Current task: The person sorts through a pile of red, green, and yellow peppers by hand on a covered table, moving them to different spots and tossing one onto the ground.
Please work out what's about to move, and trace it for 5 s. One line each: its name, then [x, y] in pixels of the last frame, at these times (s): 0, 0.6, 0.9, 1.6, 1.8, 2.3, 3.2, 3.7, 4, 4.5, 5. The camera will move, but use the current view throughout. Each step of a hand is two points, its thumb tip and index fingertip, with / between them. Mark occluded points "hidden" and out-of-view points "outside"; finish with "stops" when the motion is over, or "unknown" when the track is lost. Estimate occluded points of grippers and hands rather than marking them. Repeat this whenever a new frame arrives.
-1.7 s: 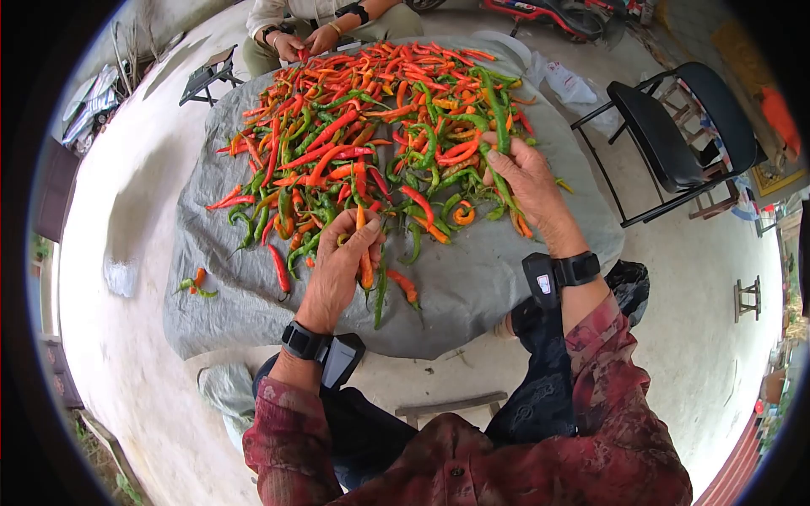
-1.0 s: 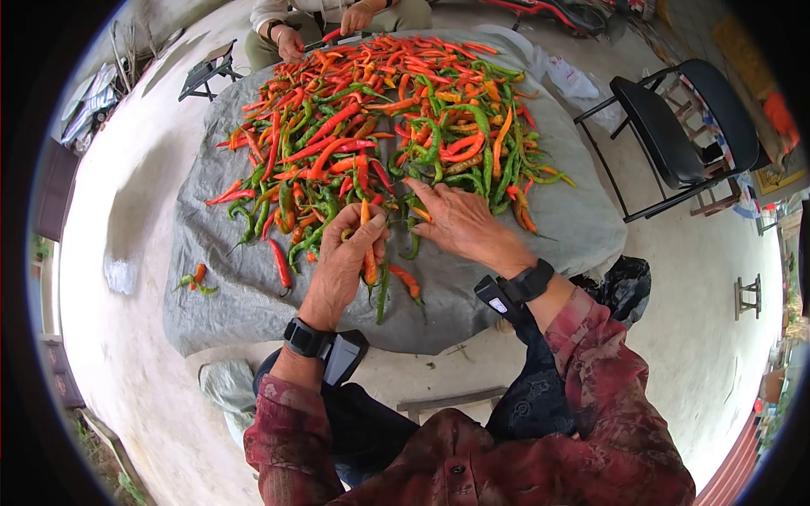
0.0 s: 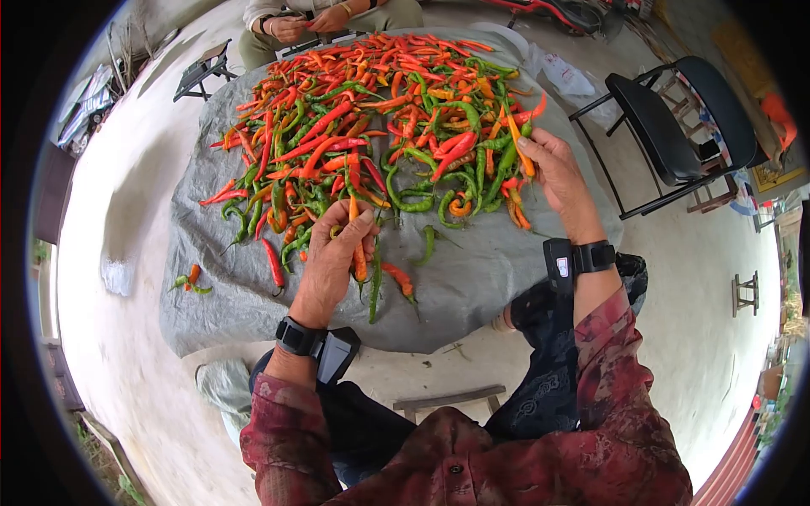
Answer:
long orange pepper: [358, 244] [349, 233] [327, 234] [302, 238] [333, 244] [370, 203] [474, 159] stops
bunch of green peppers: hidden hidden hidden hidden hidden hidden hidden [405, 247] [365, 241] [384, 229] [510, 148]
left hand: [367, 211]/[373, 210] [354, 201]/[358, 201] [330, 198]/[339, 198] [309, 202]/[318, 202] [322, 201]/[342, 202] [337, 200]/[357, 197] [347, 221]/[336, 189] [389, 244]/[402, 232] [317, 241]/[311, 229] [363, 241]/[360, 210] [405, 236]/[412, 219]
right hand: [520, 140]/[515, 144] [426, 265]/[421, 232] [398, 289]/[397, 265] [487, 150]/[493, 123] [393, 236]/[398, 220] [391, 243]/[398, 237] [535, 160]/[538, 140] [422, 230]/[416, 218] [396, 231]/[391, 207] [375, 257]/[377, 192] [509, 152]/[508, 118]

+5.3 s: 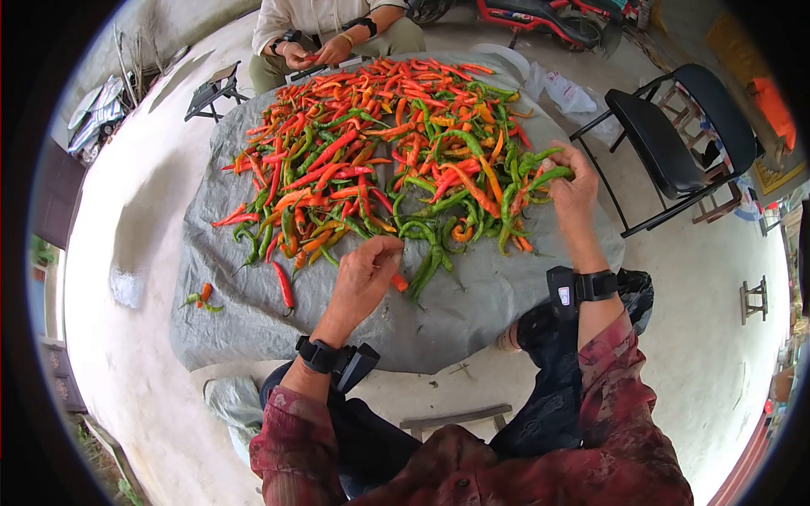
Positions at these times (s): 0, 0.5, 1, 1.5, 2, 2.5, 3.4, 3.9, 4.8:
curved orange-red pepper: [396, 280] [369, 253] [366, 255] [372, 245] [387, 239] [389, 243] [387, 243] [373, 212] [353, 225]
left hand: [395, 258]/[398, 249] [415, 280]/[420, 266] [409, 285]/[414, 271] [412, 283]/[418, 268] [435, 281]/[439, 261] [423, 283]/[428, 272] [420, 281]/[427, 268] [379, 251]/[387, 239] [367, 263]/[383, 248]
right hand: [548, 164]/[550, 145] [561, 174]/[557, 151] [488, 195]/[479, 172] [553, 192]/[546, 173] [466, 266]/[470, 255] [500, 200]/[495, 194] [478, 268]/[461, 257] [523, 183]/[522, 159] [420, 283]/[408, 235]

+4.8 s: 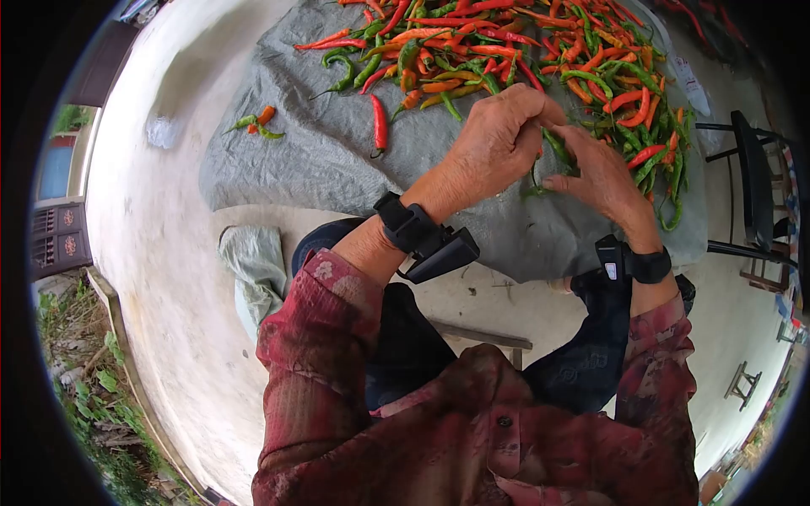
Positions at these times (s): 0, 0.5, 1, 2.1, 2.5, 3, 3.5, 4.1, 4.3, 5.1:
curved orange-red pepper: [530, 77] [546, 159] [550, 124] [552, 134] [568, 137] [562, 123] [546, 89] [602, 108] [632, 109] [636, 107]
left hand: [528, 126]/[555, 118] [551, 146]/[578, 144] [568, 156]/[595, 162] [568, 205]/[591, 201] [577, 204]/[605, 199] [575, 191]/[606, 187] [564, 163]/[605, 115] [590, 108]/[618, 93] [562, 23]/[569, 8] [522, 70]/[509, 58]
right hand: [550, 178]/[556, 123] [579, 208]/[567, 173] [690, 145]/[707, 129] [653, 127]/[655, 113] [689, 153]/[685, 136] [663, 134]/[665, 121] [574, 146]/[545, 151] [618, 140]/[608, 133] [649, 130]/[639, 130] [659, 135]/[644, 134]

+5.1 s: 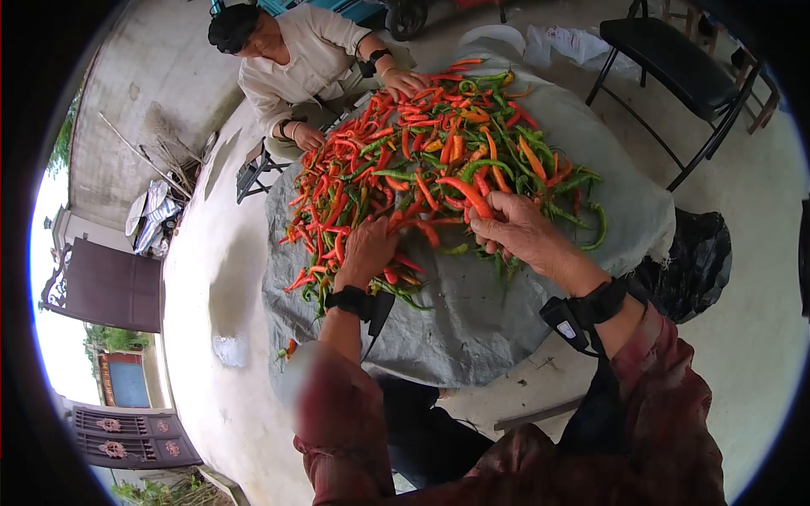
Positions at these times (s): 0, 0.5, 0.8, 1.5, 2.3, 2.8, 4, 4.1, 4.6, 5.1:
curved orange-red pepper: [468, 194] [463, 185] [450, 211] [450, 211] [450, 211] [450, 211] hidden hidden hidden hidden
tapered orange pepper: hidden hidden hidden hidden [419, 276] [483, 152] stops
long red pepper: hidden hidden hidden [392, 224] [392, 224] [392, 224] [390, 213] [406, 182] [508, 138] [503, 165]
large orange-red pepper: hidden [446, 290] [446, 290] [446, 290] [446, 290] [452, 301] [434, 301] [434, 302] [434, 296] [435, 277]
left hand: [396, 236]/[387, 230] [403, 296]/[409, 273] [393, 299]/[402, 275] [388, 303]/[387, 285] [381, 282]/[377, 274] [434, 296]/[431, 281] [428, 319]/[437, 303] [428, 316]/[437, 300] [435, 307]/[439, 290] [448, 305]/[456, 280]
right hand: [472, 221]/[473, 223] [468, 209]/[472, 180] [427, 298]/[436, 286] [452, 228]/[445, 198] [435, 290]/[448, 280] [491, 186]/[488, 173] [414, 234]/[416, 227] [434, 211]/[436, 205] [528, 148]/[526, 140] [450, 323]/[471, 310]

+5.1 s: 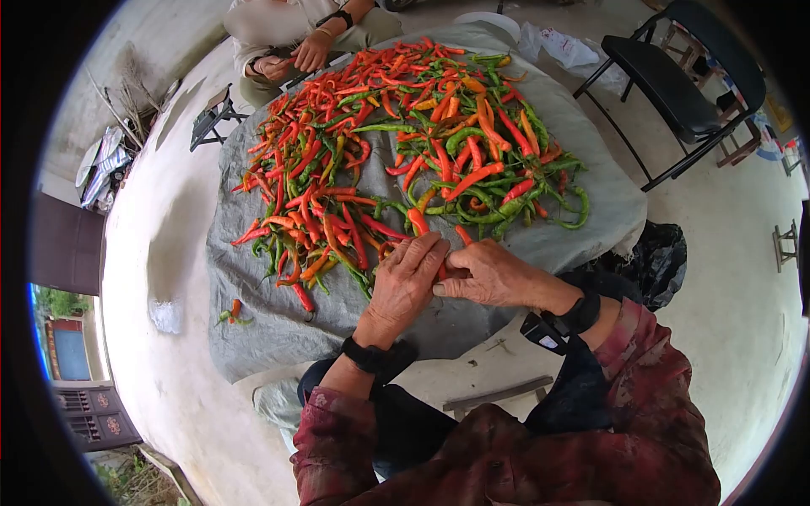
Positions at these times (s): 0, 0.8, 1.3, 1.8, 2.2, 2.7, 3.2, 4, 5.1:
large orange-red pepper: [425, 235] [474, 146] stops
curved yellow-orange pepper: [427, 199] [427, 199] [448, 223] [467, 216] [540, 141] [529, 164] stops
slim crimson pepper: hidden hidden [406, 216] [385, 254] [376, 247] [402, 234] [413, 211] [510, 132] [510, 132]
stubby red-orange pepper: hidden hidden hidden [412, 257] [412, 257] [412, 257] [412, 257] [429, 253] [487, 113]
small curled green pepper: hidden hidden hidden hidden [406, 204] [406, 204] [406, 204] [406, 204] [425, 230]
left hand: [430, 270]/[446, 242] [422, 238]/[412, 210] [436, 259]/[435, 228] [399, 252]/[387, 216] [380, 242]/[381, 213] [396, 247]/[397, 218] [361, 237]/[358, 213] [412, 263]/[412, 244] [439, 266]/[435, 239]
right hand: [437, 288]/[456, 277] [451, 225]/[448, 237] [437, 250]/[451, 264] [459, 240]/[462, 233] [541, 149]/[541, 149] [495, 193]/[483, 176] [428, 242]/[436, 234] [426, 272]/[437, 255] [433, 235]/[438, 237]

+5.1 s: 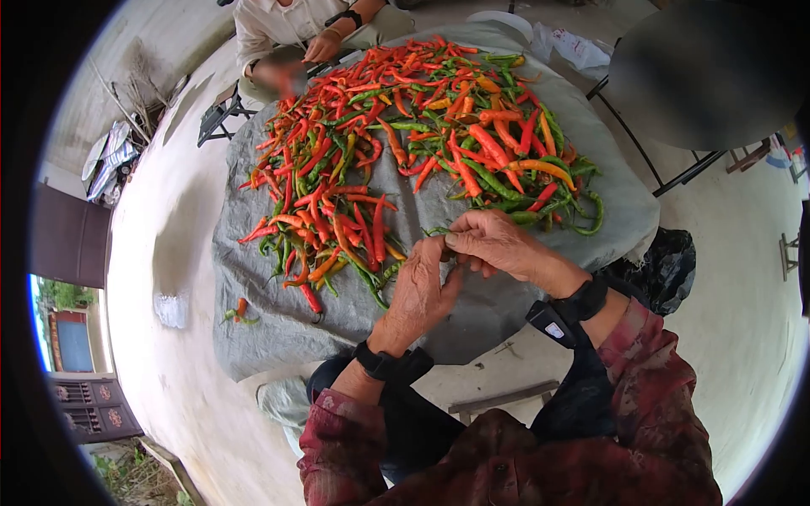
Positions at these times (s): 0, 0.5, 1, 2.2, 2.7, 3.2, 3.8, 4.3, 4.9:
small curled green pepper: [438, 233] [429, 214] hidden hidden hidden hidden hidden hidden hidden
yellow-green pepper: hidden hidden hidden [396, 223] [494, 134] [494, 134] [494, 134] [494, 134] hidden
small curved red pepper: hidden hidden hidden hidden hidden hidden [415, 231] [425, 252] [426, 247]
small orange pepper: hidden hidden hidden hidden hidden hidden [438, 209] [416, 217] [485, 114]
left hand: [452, 271]/[449, 243] [390, 259]/[385, 235] [385, 249]/[374, 233] [345, 225]/[353, 207] [409, 193]/[411, 174] [406, 180]/[409, 168] [428, 253]/[433, 245] [426, 280]/[425, 265] [431, 272]/[436, 262]
right hand: [447, 239]/[452, 240] [441, 228]/[442, 230] [446, 221]/[444, 225] [406, 265]/[421, 277] [481, 191]/[470, 207] [503, 199]/[495, 208] [436, 236]/[436, 254] [413, 235]/[422, 249] [490, 141]/[481, 143]

